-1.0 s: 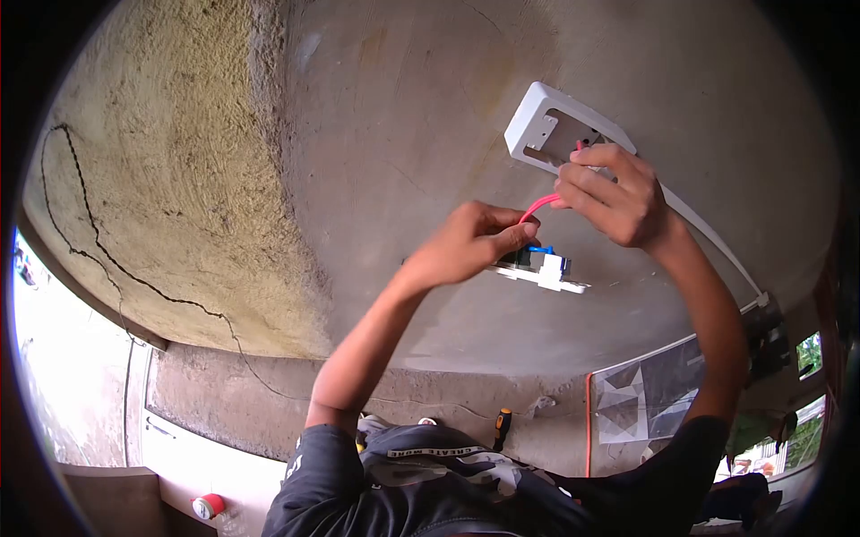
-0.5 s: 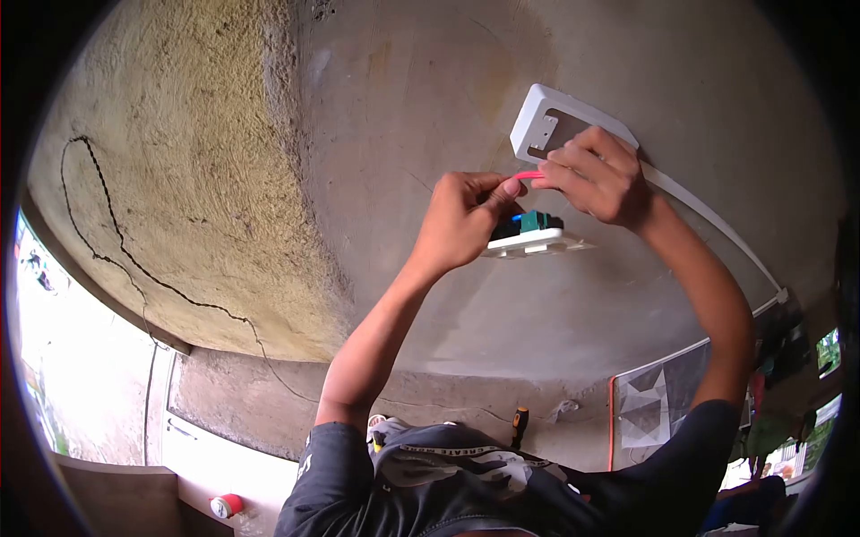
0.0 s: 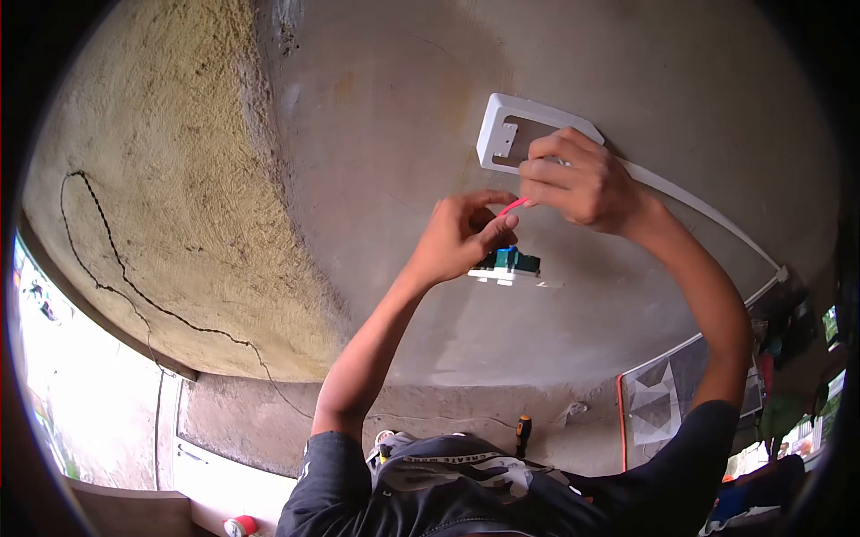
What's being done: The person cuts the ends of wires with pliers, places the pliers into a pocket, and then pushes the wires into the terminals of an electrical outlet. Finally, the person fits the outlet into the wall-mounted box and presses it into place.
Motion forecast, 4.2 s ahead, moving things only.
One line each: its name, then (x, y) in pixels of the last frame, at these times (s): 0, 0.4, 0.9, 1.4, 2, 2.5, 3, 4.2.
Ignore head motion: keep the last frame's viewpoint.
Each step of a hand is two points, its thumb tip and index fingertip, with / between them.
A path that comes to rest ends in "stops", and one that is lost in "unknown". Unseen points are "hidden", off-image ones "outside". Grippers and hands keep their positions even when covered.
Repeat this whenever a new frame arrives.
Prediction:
white electrical outlet with green and blue terminals: (508, 266) (519, 262) (501, 262) (505, 241) (545, 257) (572, 250) (600, 224) (594, 219)
pair of red wires: (515, 204) (507, 205) (497, 205) (493, 192) (535, 190) (553, 182) stops
left hand: (511, 212)/(509, 212) (485, 211)/(509, 229) (455, 238)/(497, 216) (476, 230)/(481, 196) (497, 266)/(512, 231) (507, 183)/(540, 160) (512, 142)/(538, 133) (521, 151)/(527, 138)
right hand: (538, 196)/(540, 187) (527, 205)/(543, 196) (520, 208)/(537, 198) (520, 215)/(536, 205) (526, 302)/(510, 279) (574, 235)/(582, 223) (597, 218)/(614, 185) (579, 205)/(587, 196)

